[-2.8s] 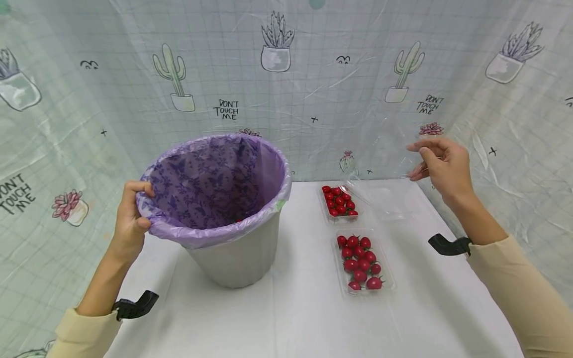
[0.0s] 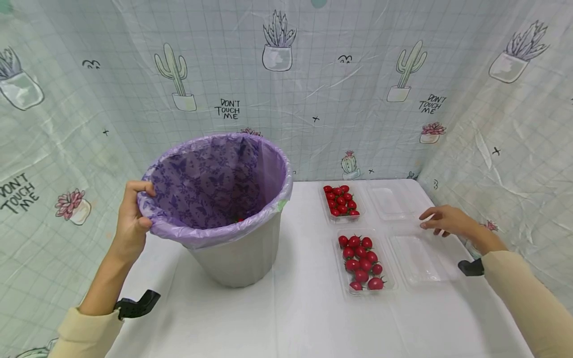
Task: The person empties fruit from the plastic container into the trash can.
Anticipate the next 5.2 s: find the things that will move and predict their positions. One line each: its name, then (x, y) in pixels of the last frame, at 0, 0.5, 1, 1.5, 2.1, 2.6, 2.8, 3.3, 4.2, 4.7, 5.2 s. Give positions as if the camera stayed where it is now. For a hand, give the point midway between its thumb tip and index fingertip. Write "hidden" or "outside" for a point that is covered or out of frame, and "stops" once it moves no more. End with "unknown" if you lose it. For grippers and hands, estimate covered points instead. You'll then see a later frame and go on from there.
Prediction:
clear plastic tomato tray: (363, 263) (363, 263) (363, 263) (363, 263) (363, 263) (363, 262) (362, 260) (361, 242) (349, 208) (342, 180) (341, 156)
bunch of red cherry tomatoes: (361, 263) (361, 263) (361, 263) (361, 263) (361, 263) (361, 262) (360, 260) (359, 244) (348, 209) (342, 180) (341, 158)
right hand: (420, 223) (423, 208) (386, 211) (365, 223) (363, 233) (365, 233) (366, 231) (367, 218) (362, 184) (362, 158) (367, 137)

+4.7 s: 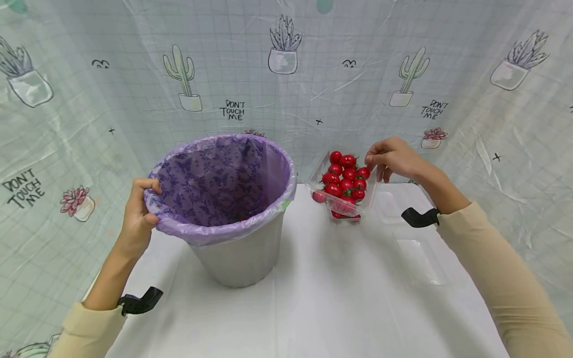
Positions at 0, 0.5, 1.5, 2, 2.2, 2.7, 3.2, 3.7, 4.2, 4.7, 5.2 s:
clear plastic tomato tray: (345, 182) (344, 158) (292, 125) (277, 119) (271, 119) (255, 117) (250, 118) (249, 117) (245, 119) (247, 123) (247, 126)
bunch of red cherry tomatoes: (345, 182) (344, 160) (297, 127) (282, 122) (276, 122) (260, 121) (254, 123) (253, 122) (251, 123) (253, 126) (252, 128)
right hand: (365, 161) (370, 140) (333, 109) (317, 104) (311, 103) (298, 101) (291, 99) (289, 97) stops

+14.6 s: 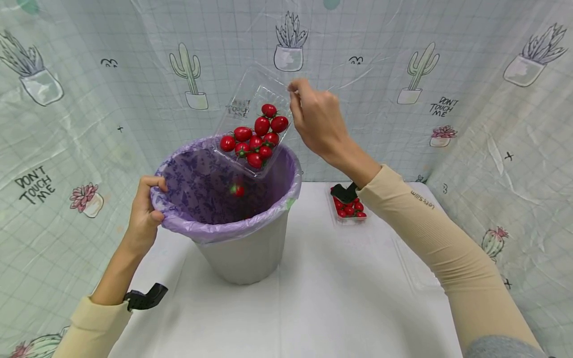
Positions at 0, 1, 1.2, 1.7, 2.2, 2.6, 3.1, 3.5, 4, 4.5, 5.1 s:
clear plastic tomato tray: (254, 120) (254, 120) (253, 119) (253, 119) (253, 119) (252, 118) (251, 116) (249, 115) (248, 113) stops
bunch of red cherry tomatoes: (257, 137) (257, 137) (256, 138) (255, 145) (254, 149) (254, 148) (253, 147) (252, 144) stops

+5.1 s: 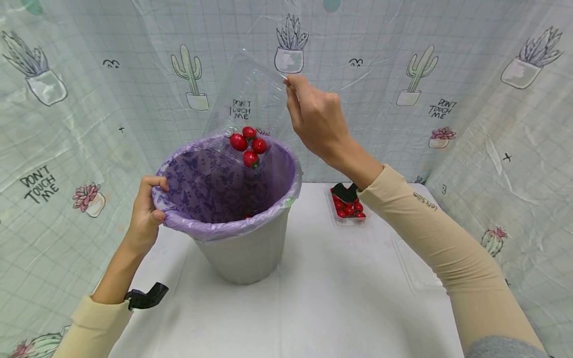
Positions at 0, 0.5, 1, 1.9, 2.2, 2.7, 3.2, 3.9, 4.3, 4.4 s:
clear plastic tomato tray: (247, 109) (245, 109) (259, 103) (360, 125) (372, 188) (367, 258) (370, 274) stops
bunch of red cherry tomatoes: (249, 145) (250, 159) (247, 215) stops
right hand: (285, 84) (286, 84) (300, 81) (400, 115) (394, 168) (372, 227) (371, 244) (374, 215) (371, 211) (370, 212)

